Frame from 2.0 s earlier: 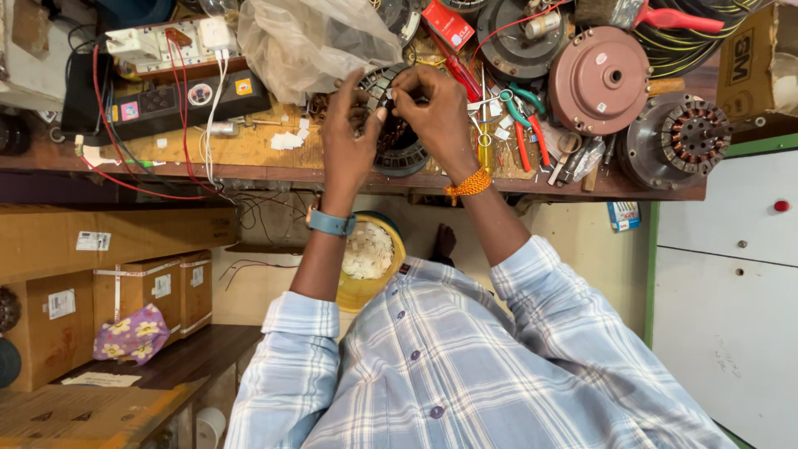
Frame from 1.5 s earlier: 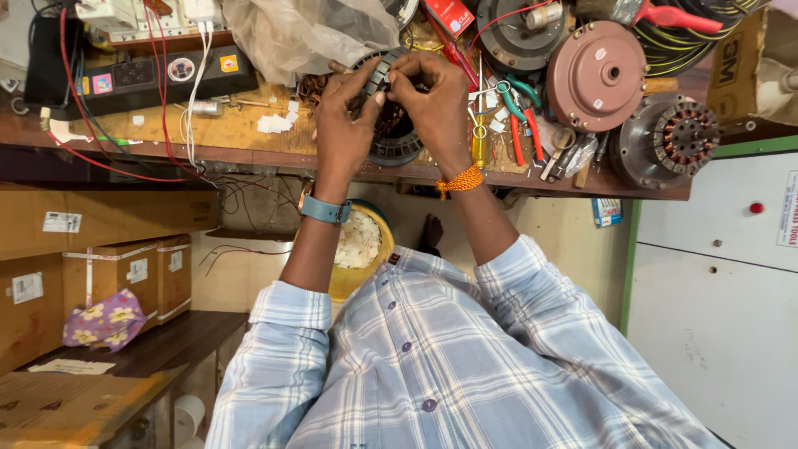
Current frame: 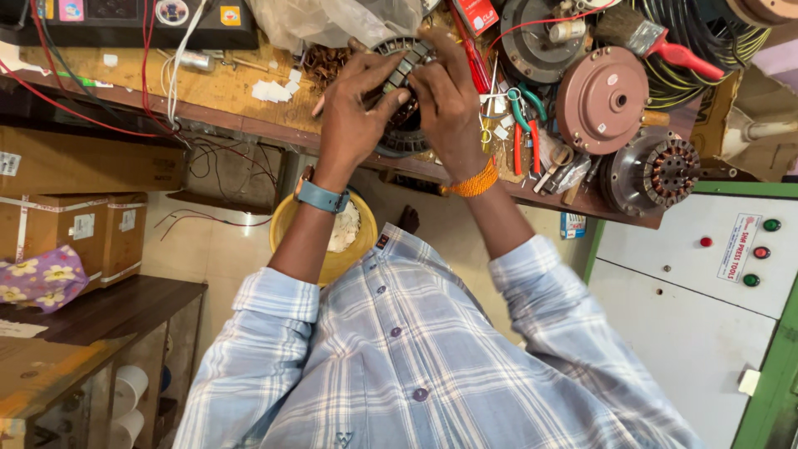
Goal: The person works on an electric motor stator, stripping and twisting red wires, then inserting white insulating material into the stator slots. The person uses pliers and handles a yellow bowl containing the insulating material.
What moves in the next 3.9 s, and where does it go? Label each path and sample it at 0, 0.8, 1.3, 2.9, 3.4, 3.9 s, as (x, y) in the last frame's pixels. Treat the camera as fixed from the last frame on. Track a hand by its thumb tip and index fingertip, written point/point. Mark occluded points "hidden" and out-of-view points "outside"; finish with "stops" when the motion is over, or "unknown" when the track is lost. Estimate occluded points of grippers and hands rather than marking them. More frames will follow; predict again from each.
copper-wound motor stator: (399, 80) (403, 84) (402, 87) (392, 82) (405, 76) (401, 105)
small white insulation piece: hidden (471, 126) (438, 103) (403, 75) hidden hidden
left hand: (406, 96)/(402, 51) (413, 75)/(395, 53) (406, 79)/(392, 64) (393, 100)/(381, 72) (406, 76)/(397, 56) unknown
right hand: (413, 76)/(420, 72) (474, 129)/(468, 121) (444, 106)/(439, 96) (436, 121)/(414, 81) (449, 110)/(422, 64) (486, 128)/(479, 101)

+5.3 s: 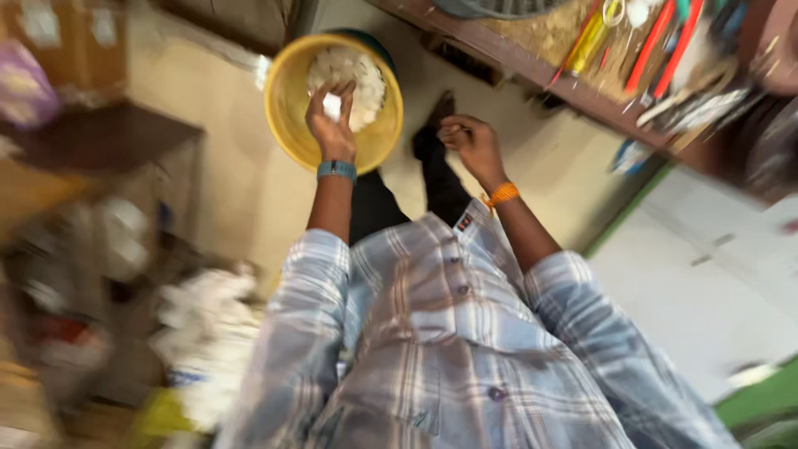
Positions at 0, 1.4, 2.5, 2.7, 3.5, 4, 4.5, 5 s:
yellow plastic bucket: (334, 102) (517, 219) hidden hidden hidden hidden hidden hidden
light green plastic bucket: hidden (367, 101) (321, 131) (359, 110) (354, 119) stops
left hand: (313, 63)/(332, 56) (321, 101)/(299, 71) (253, 181)/(253, 170) (318, 162)/(290, 142) (278, 289)/(302, 281) (262, 252)/(292, 241) (238, 207)/(271, 202) (254, 181)/(283, 182)
right hand: (443, 120)/(437, 111) (556, 279)/(570, 255) (552, 205)/(553, 183) (434, 144)/(428, 117) (356, 84)/(362, 44) (347, 89)/(395, 77) (390, 103)/(383, 96) outside

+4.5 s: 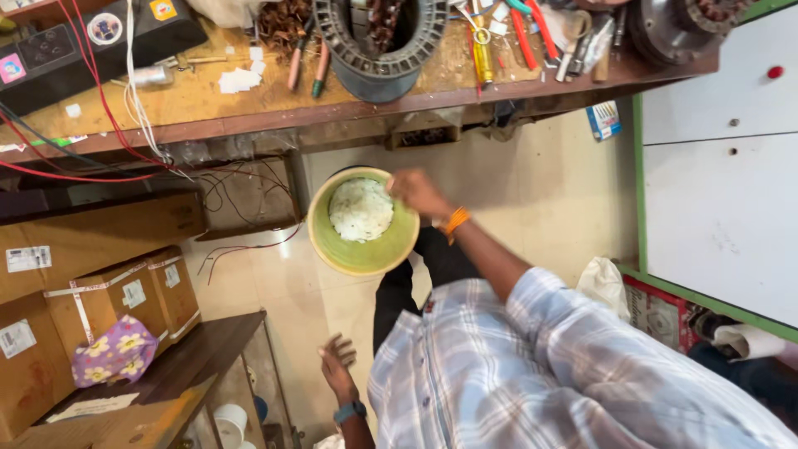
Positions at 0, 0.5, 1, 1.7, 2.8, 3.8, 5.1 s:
copper-wound motor stator: (380, 19) (380, 19) (380, 19) (380, 19) (360, 7) hidden outside
small white insulation piece: hidden hidden (424, 123) (388, 156) (368, 3) hidden hidden
small white insulation piece: hidden hidden hidden hidden hidden (446, 65) (440, 115)
left hand: (315, 341)/(339, 325) (317, 308)/(339, 299) (385, 190)/(380, 164) (390, 141)/(377, 112) (367, 41)/outside unknown
right hand: (384, 184)/(377, 184) (423, 23)/outside (431, 117)/(421, 86) (395, 148)/(389, 140) (377, 10)/(381, 1) (449, 52)/(446, 46) (442, 111)/(439, 106)

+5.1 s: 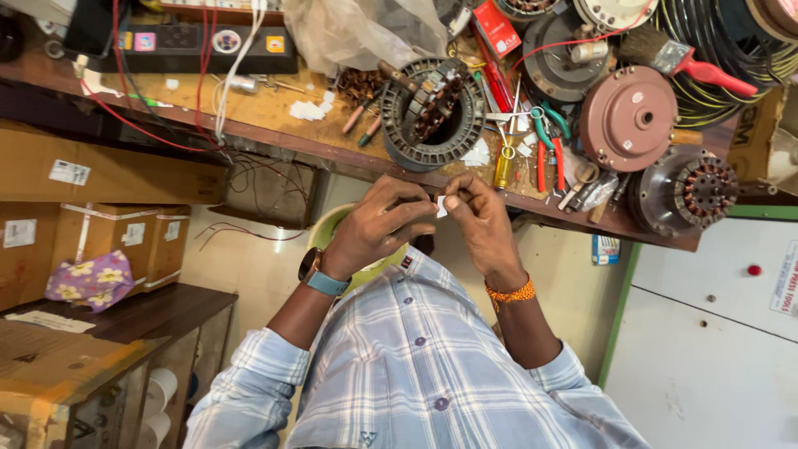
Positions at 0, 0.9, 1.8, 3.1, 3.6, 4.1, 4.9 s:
copper-wound motor stator: (434, 102) (434, 102) (422, 92) (430, 93) stops
green-handled screwdriver: (478, 77) hidden hidden (533, 61) (495, 40) (494, 51) (489, 70)
small white insulation piece: (441, 206) (393, 202) (433, 80) hidden hidden hidden hidden
left hand: (434, 235)/(436, 206) (405, 203)/(386, 201) (423, 109)/(423, 73) (435, 105)/(417, 70) (429, 118)/(412, 84) (432, 117)/(414, 91) (443, 112)/(419, 86)
right hand: (446, 201)/(446, 196) (400, 221)/(404, 196) (438, 91)/(443, 90) (506, 74)/(559, 16) (473, 66)/outside (471, 64)/(506, 8) (473, 81)/(501, 35)

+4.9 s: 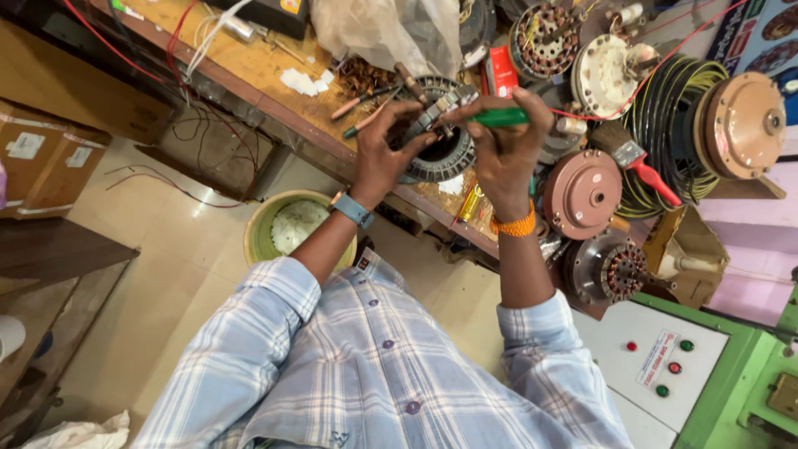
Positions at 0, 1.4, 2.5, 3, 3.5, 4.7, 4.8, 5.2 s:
copper-wound motor stator: (430, 118) (430, 136) (430, 136) (430, 136) (430, 136) (426, 116) (420, 115) (422, 108)
green-handled screwdriver: (495, 117) (502, 160) (497, 165) stops
small white insulation piece: hidden hidden (443, 179) (357, 225) hidden (422, 130) (417, 121) (430, 95)
left hand: (433, 138)/(418, 106) (310, 175)/(308, 179) (316, 213)/(329, 220) (343, 242)/(357, 211) (297, 212)/(299, 200) (407, 139)/(405, 88) (407, 133)/(413, 94) (410, 120)/(424, 84)
right hand: (472, 120)/(513, 91) (502, 164)/(511, 142) (443, 176)/(445, 168) (363, 232)/(364, 223) (312, 237)/(312, 227) (423, 138)/(427, 139) (418, 127)/(422, 127) (432, 109)/(442, 110)

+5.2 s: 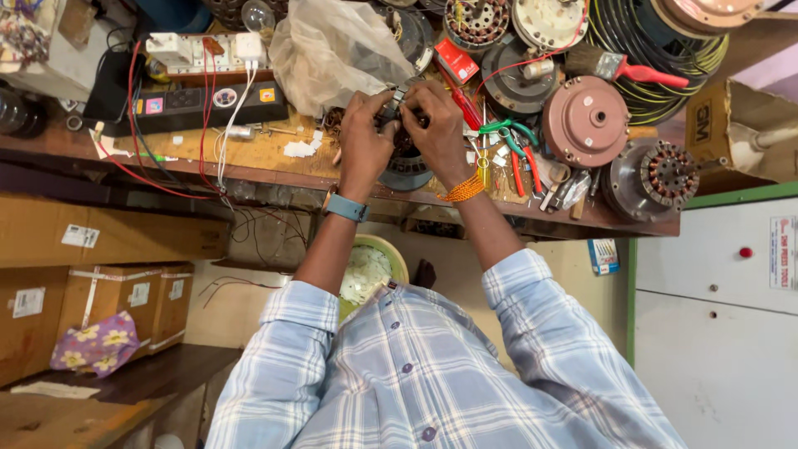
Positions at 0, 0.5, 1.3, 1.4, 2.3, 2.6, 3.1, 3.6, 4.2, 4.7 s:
copper-wound motor stator: (395, 110) (410, 118) (402, 120) (401, 120) (409, 124) (409, 124) (388, 129) (392, 119) (408, 120) (409, 112)
small white insulation piece: hidden hidden hidden hidden (375, 231) (366, 213) (402, 130) hidden hidden hidden
left hand: (396, 127)/(392, 92) (406, 121)/(389, 93) (398, 108)/(385, 100) (401, 113)/(386, 103) (384, 237)/(365, 230) (368, 215)/(357, 228) (381, 149)/(368, 121) (395, 127)/(392, 94) (401, 112)/(384, 96) (405, 108)/(391, 96)
right hand: (407, 108)/(414, 104) (425, 124)/(430, 104) (444, 172)/(434, 154) (449, 172)/(436, 155) (378, 232)/(377, 223) (371, 229)/(372, 218) (408, 136)/(414, 132) (402, 109)/(409, 103) (456, 166)/(456, 160) (449, 168)/(437, 145)

